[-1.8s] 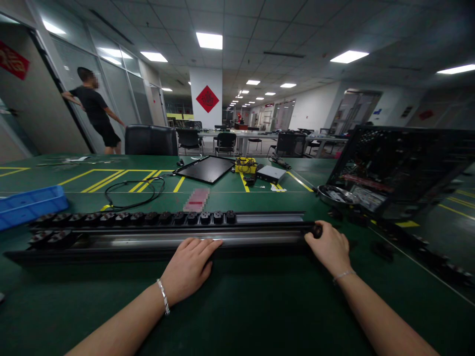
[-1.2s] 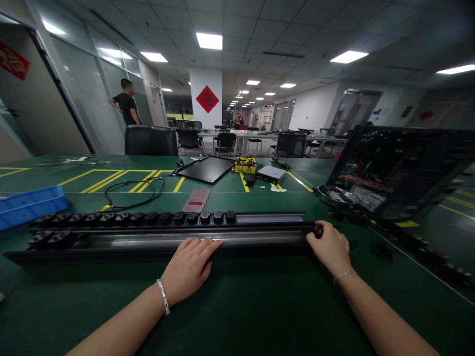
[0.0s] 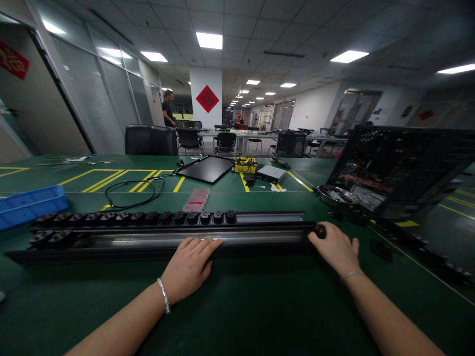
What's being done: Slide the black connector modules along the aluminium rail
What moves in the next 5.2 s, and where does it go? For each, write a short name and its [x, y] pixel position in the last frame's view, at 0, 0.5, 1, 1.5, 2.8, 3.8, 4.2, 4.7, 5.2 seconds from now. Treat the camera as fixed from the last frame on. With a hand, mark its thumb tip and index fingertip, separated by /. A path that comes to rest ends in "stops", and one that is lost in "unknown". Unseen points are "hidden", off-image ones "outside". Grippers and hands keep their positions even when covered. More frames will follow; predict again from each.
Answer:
right hand: [313, 232]/[316, 227] [313, 232]/[317, 227] [314, 231]/[318, 227] [315, 231]/[319, 226] [316, 232]/[322, 226] [319, 231]/[325, 225] [318, 231]/[330, 225] stops

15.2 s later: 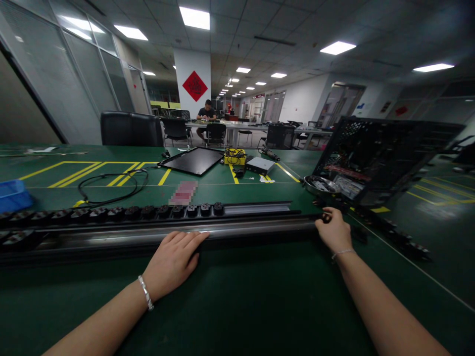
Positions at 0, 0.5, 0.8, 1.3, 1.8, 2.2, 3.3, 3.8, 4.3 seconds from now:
right hand: [318, 220]/[323, 210] [319, 221]/[323, 210] [320, 220]/[322, 210] [319, 220]/[326, 211] [319, 219]/[328, 220] [319, 219]/[330, 217] [321, 219]/[326, 214] stops

